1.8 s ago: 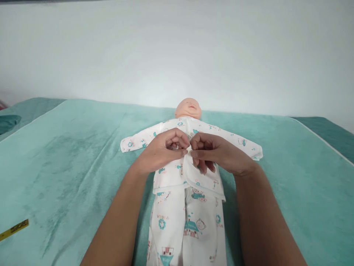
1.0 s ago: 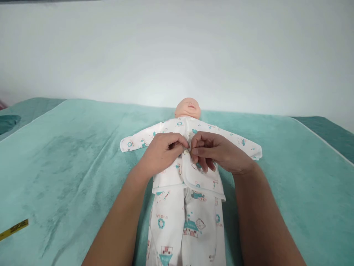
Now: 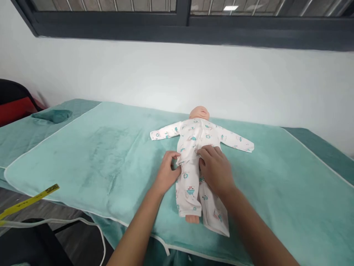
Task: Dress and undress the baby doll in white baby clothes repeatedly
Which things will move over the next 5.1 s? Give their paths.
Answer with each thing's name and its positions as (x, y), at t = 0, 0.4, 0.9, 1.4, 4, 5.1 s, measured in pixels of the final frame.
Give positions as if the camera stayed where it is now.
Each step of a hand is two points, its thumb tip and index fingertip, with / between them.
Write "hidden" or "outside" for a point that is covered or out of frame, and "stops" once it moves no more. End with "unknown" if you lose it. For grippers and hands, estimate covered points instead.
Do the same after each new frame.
baby doll: (199, 146) (199, 146) (199, 146) (199, 146) (201, 137) (203, 137)
white printed baby shirt: (199, 142) (197, 143) (200, 142) (200, 143) (201, 132) (203, 133)
white printed baby pants: (200, 192) (200, 192) (200, 192) (200, 192) (201, 176) (205, 180)
left hand: (178, 167)/(181, 157) (175, 165)/(178, 165) (156, 135)/(157, 129) (150, 138)/(152, 134) (187, 136)/(187, 131) outside
right hand: (203, 158)/(197, 157) (205, 164)/(199, 166) (245, 151)/(253, 149) (255, 145)/(253, 144) (221, 135)/(212, 135) unknown

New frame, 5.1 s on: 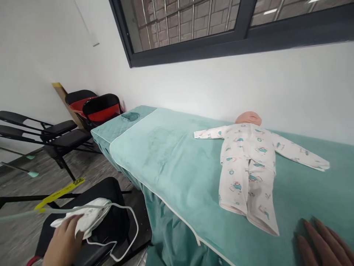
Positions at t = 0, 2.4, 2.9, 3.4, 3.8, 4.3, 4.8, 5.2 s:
bundle of cream-white baby clothes: (86, 215) (202, 157) (243, 166) (317, 192) outside stops
left hand: (81, 228)/(84, 218) (203, 156)/(193, 145) (247, 167)/(240, 152) (232, 157)/(232, 156) (247, 128)/(252, 125) (245, 126)/(255, 123) (247, 134)/(253, 132) (245, 132)/(253, 132)

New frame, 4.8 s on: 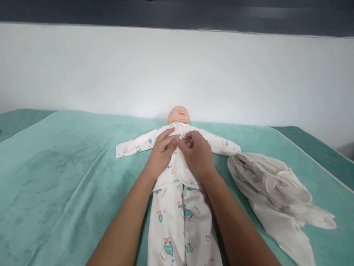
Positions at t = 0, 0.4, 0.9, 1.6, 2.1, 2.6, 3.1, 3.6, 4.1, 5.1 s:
white printed baby shirt: (181, 156) (177, 154) (177, 154) (178, 154) (180, 153) (180, 153) (181, 152) (179, 151) (178, 155) (170, 154)
left hand: (176, 142)/(182, 137) (173, 140)/(182, 137) (172, 142)/(182, 139) (178, 154)/(183, 152) (181, 153)/(183, 151) (180, 151)/(184, 152) (186, 150)/(180, 141) (164, 140)/(162, 143) (127, 145)/(129, 139) (144, 136)/(147, 138)
right hand: (181, 139)/(185, 141) (182, 142)/(183, 145) (183, 139)/(185, 142) (178, 158)/(188, 160) (189, 159)/(191, 162) (189, 153)/(187, 155) (198, 145)/(200, 146) (200, 143)/(203, 146) (229, 148)/(232, 153) (154, 137)/(153, 136)

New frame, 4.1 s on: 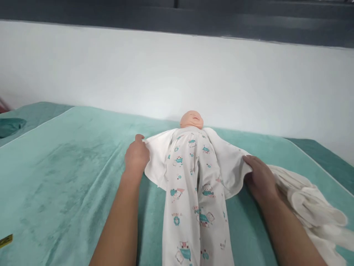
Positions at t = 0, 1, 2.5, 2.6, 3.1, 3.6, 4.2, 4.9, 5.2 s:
baby doll: (192, 158) (190, 157) (202, 158) (200, 158) (197, 157) (197, 157) (190, 156) (177, 154) (181, 158)
white printed baby shirt: (195, 160) (188, 160) (177, 164) (176, 165) (194, 162) (193, 161) (193, 162) (206, 165) (212, 167)
left hand: (142, 145)/(143, 139) (158, 138)/(160, 139) (156, 138)/(159, 136) (156, 140)/(160, 135) (154, 144)/(156, 140) (181, 140)/(184, 132) (220, 149)/(217, 147) (202, 136)/(204, 131) (213, 145)/(213, 140)
right hand: (245, 157)/(248, 163) (169, 140)/(167, 138) (176, 134)/(173, 131) (174, 136)/(171, 132) (219, 148)/(217, 139) (225, 147)/(222, 142) (227, 146)/(225, 141) (236, 150)/(234, 144) (251, 147)/(252, 141)

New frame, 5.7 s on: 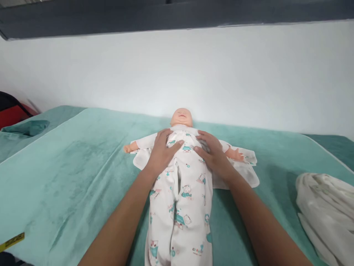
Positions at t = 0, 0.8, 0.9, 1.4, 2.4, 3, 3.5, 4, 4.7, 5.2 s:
white printed baby pants: (180, 198) (178, 226) (177, 227) (175, 244) outside outside outside hidden hidden hidden
left hand: (181, 142)/(174, 134) (166, 164)/(161, 169) (166, 176)/(160, 168) (162, 187)/(155, 188) outside/(156, 241) outside/(163, 234) unknown
right hand: (194, 148)/(195, 141) (200, 162)/(207, 168) (200, 170)/(205, 171) (197, 197)/(207, 202) outside/(197, 248) outside/(193, 257) unknown

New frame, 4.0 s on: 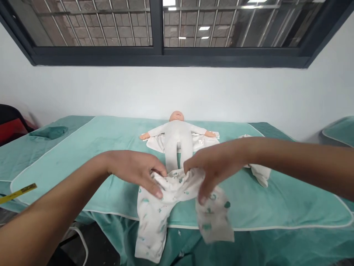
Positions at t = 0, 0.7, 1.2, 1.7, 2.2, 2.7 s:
white printed baby pants: (180, 198) (171, 148) (162, 132) (157, 137) (166, 149) (146, 140)
left hand: (164, 196)/(161, 187) (156, 120)/(141, 122) (148, 76)/(135, 80) (123, 72)/(115, 81) (134, 111)/(122, 118) (135, 81)/(129, 79)
right hand: (199, 203)/(193, 185) (184, 112)/(193, 113) (179, 117)/(192, 113) (179, 103)/(190, 113) (180, 103)/(197, 108) (136, 73)/(159, 85)

